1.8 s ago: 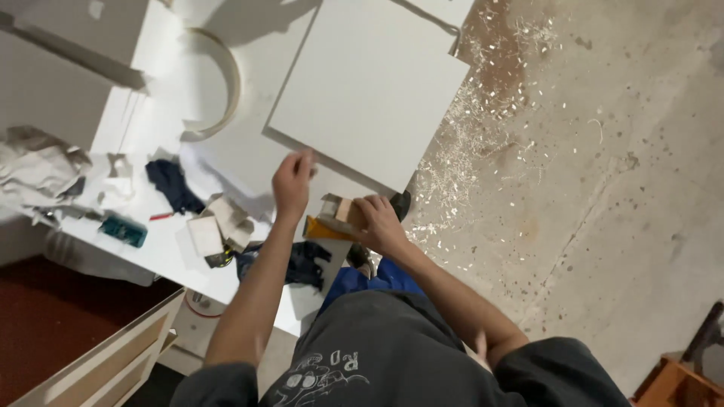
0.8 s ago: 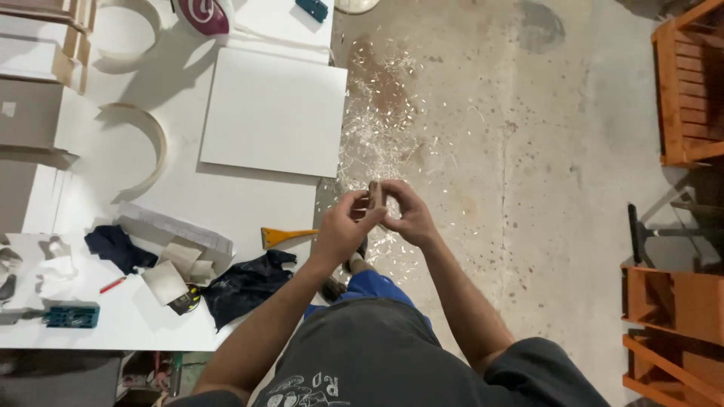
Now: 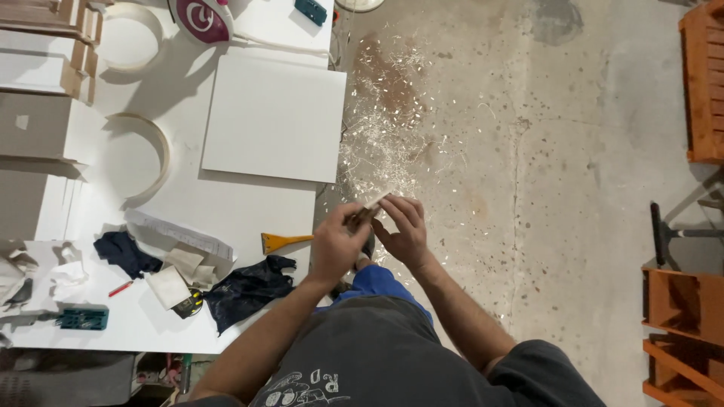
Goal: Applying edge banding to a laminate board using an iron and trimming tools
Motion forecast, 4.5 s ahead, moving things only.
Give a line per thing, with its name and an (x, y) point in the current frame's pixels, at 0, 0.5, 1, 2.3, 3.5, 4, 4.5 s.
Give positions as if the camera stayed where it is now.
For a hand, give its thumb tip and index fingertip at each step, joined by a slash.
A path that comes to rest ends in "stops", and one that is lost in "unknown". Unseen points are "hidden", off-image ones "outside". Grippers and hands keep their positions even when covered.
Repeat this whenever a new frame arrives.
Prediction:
wooden sanding block with sandpaper: (369, 211) (361, 213) (352, 184) (345, 119) (343, 139) (340, 166) (325, 175)
left hand: (371, 220)/(366, 209) (363, 216)/(355, 209) (356, 183)/(352, 178) (326, 112)/(315, 91) (322, 110)/(318, 92) stops
right hand: (371, 216)/(381, 202) (364, 228)/(364, 201) (352, 195)/(354, 180) (341, 125)/(344, 112) (342, 141)/(343, 123) (337, 152)/(340, 149) (327, 160)/(326, 174)

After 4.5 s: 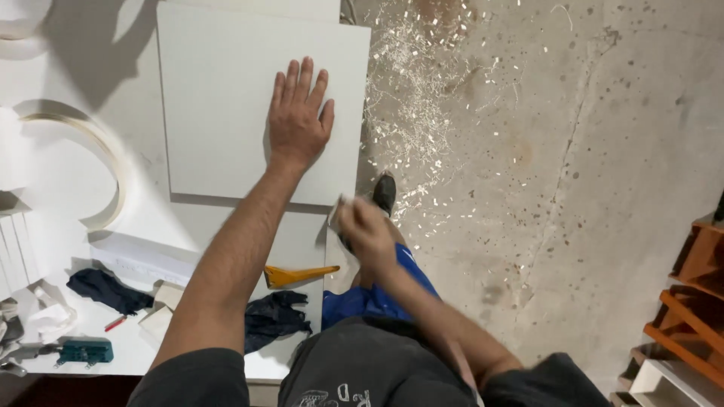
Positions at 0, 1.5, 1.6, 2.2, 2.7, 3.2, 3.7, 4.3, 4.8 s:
wooden sanding block with sandpaper: (340, 217) (290, 237) (290, 237) (290, 237) (290, 237) (290, 237) (290, 237) (281, 244) (376, 196)
yellow scraper: (295, 275) (346, 219) (348, 207) (360, 105) (414, 50) (455, 191) (274, 268) (290, 272) (290, 272)
left hand: (331, 101)/(325, 72) (328, 104)/(323, 76) (328, 104)/(323, 76) (328, 101)/(325, 75) (329, 102)/(326, 76) (474, 170)/(466, 169) (444, 287)/(425, 281) (281, 245)/(278, 251) (328, 111)/(305, 77)
right hand: (342, 203)/(341, 219) (345, 226)/(336, 228) (347, 213)/(340, 223) (362, 107)/(352, 114) (411, 65)/(401, 70) (455, 207)/(452, 190) (285, 274)/(284, 275) (291, 246)/(286, 228) (375, 217)/(377, 198)

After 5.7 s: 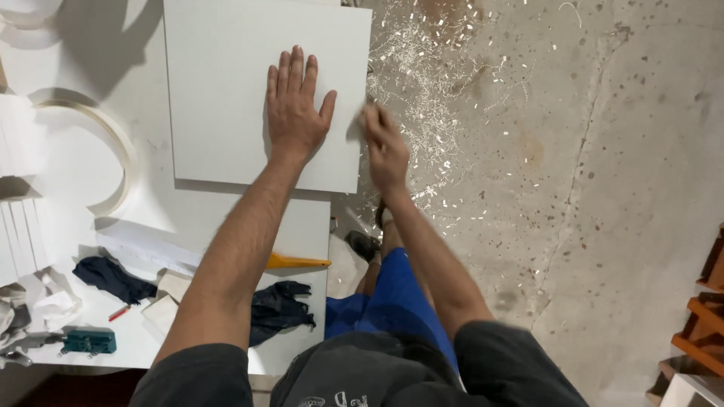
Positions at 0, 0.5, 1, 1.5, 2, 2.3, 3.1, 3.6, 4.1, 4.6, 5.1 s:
wooden sanding block with sandpaper: (370, 118) (371, 93) (374, 74) (376, 42) (372, 67) (369, 16) (360, 172) (354, 176) outside (367, 26) (351, 40)
left hand: (334, 92)/(313, 57) (336, 93)/(318, 56) (337, 94)/(318, 60) (335, 93)/(320, 59) (335, 92)/(320, 58) (337, 93)/(320, 60) (333, 87)/(316, 53) (331, 88)/(315, 55) (337, 94)/(320, 60) (332, 91)/(318, 58) (317, 88)/(315, 61)
right hand: (367, 141)/(370, 121) (371, 106)/(377, 84) (365, 76)/(367, 57) (373, 53)/(367, 48) (366, 76)/(363, 53) (367, 31)/(368, 5) (360, 186)/(356, 173) (359, 181)/(356, 167) (373, 23)/outside (359, 44)/(356, 22) (357, 49)/(349, 58)

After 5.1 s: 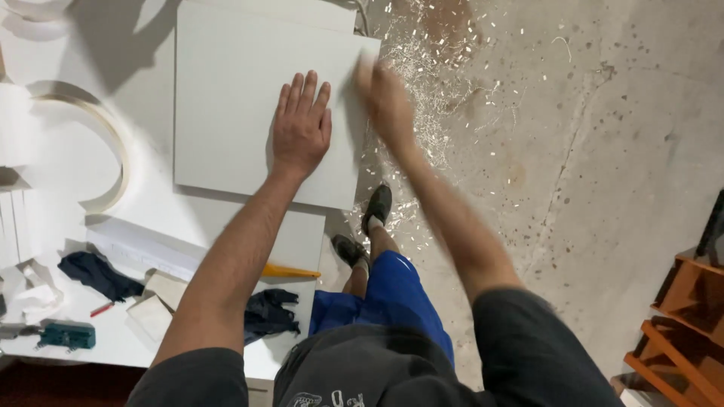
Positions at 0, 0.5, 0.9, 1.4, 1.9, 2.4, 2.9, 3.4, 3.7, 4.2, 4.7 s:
wooden sanding block with sandpaper: (366, 69) (366, 67) (322, 255) (306, 238) stops
left hand: (328, 108)/(329, 83) (328, 108)/(329, 82) (326, 105)/(328, 80) (309, 98)/(307, 79) (310, 101)/(306, 83) stops
right hand: (373, 83)/(363, 87) (372, 87)/(368, 72) (327, 258)/(314, 252) (325, 192)/(315, 161) (347, 54)/(379, 45) (352, 207)/(357, 193) (357, 188)/(360, 173) (365, 130)/(374, 115) (371, 86)/(381, 69) (379, 45)/(377, 46) (359, 156)/(358, 159)

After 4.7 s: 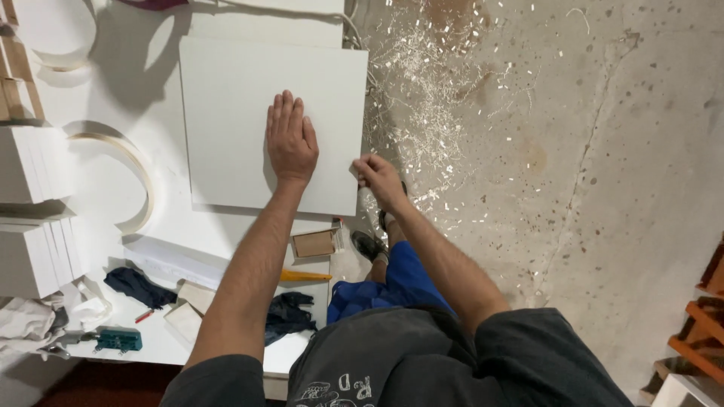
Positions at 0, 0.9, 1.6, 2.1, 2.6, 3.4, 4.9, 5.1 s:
wooden sanding block with sandpaper: (315, 243) (315, 243) (361, 205) (374, 180) (361, 186) (371, 51) (359, 205) (344, 239)
right hand: (357, 162)/(357, 165) (357, 216)/(356, 205) (356, 222)/(354, 205) (373, 195)/(372, 182) (361, 204)/(358, 195) (371, 70)/(367, 70) (354, 217)/(351, 207) (349, 230)/(342, 227)

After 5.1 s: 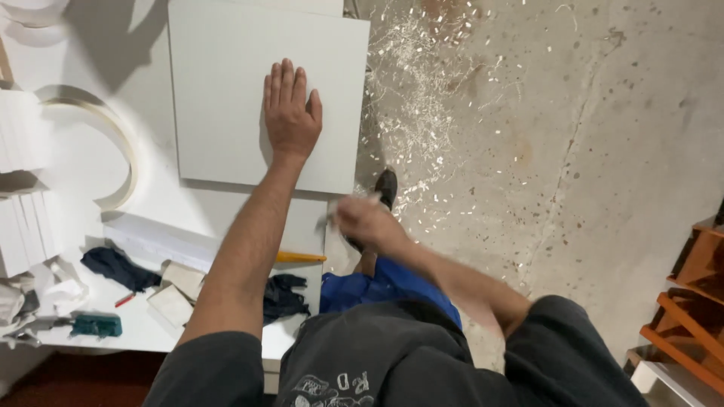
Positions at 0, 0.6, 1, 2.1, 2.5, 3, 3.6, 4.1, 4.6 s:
wooden sanding block with sandpaper: (339, 218) (303, 231) stops
square white laminate board: (268, 99) (268, 99) (268, 99) (261, 120) (233, 85) (271, 115) (284, 111) stops
left hand: (313, 89)/(300, 66) (307, 88)/(300, 68) (309, 87)/(301, 68) (355, 170)/(361, 152) (331, 127)/(322, 123) (360, 6)/(300, 1) (346, 32)/(315, 14) (332, 89)/(306, 52) (329, 92)/(304, 51)
right hand: (346, 207)/(339, 203) (322, 132)/(326, 93) (334, 42)/(378, 23) (399, 180)/(398, 162) (371, 72)/(344, 62) (370, 88)/(367, 112) (359, 93)/(358, 114) (382, 81)/(382, 91) (381, 19)/(379, 21)

